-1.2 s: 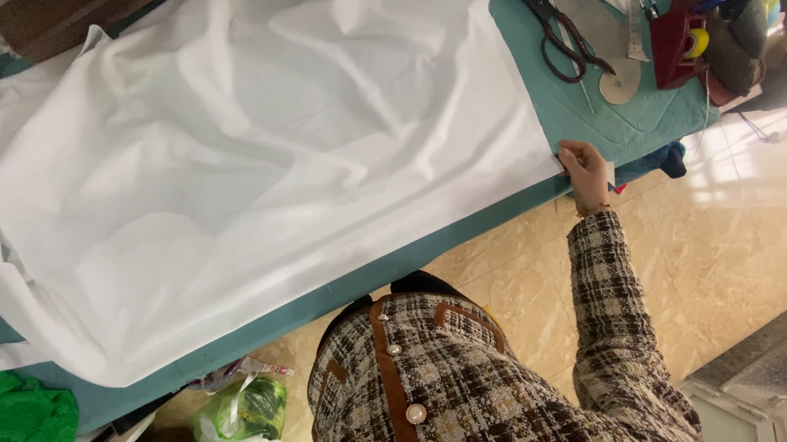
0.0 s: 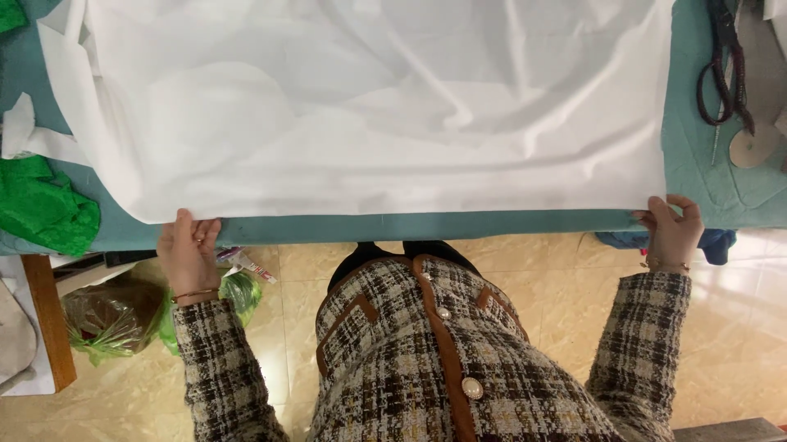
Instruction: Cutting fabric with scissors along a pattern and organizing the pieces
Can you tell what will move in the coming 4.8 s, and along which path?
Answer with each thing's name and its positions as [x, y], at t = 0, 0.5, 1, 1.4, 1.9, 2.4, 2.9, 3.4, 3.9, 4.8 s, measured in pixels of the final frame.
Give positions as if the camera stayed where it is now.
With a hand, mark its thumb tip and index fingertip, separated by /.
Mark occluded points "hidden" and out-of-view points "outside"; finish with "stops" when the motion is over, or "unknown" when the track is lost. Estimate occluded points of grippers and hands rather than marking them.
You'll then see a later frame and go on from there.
large white fabric sheet: [369, 98] [381, 28] outside [377, 49] [381, 87] [380, 78] [378, 74] [387, 85] [358, 119] [411, 92]
right hand: [653, 196]/[664, 197] [774, 28]/outside [782, 47]/outside [663, 136]/[671, 134] [657, 180]/[663, 178] [494, 188]/[509, 160] [653, 83]/[692, 51] [618, 197]/[643, 176] [628, 197]/[645, 184] [671, 204]/[676, 215]

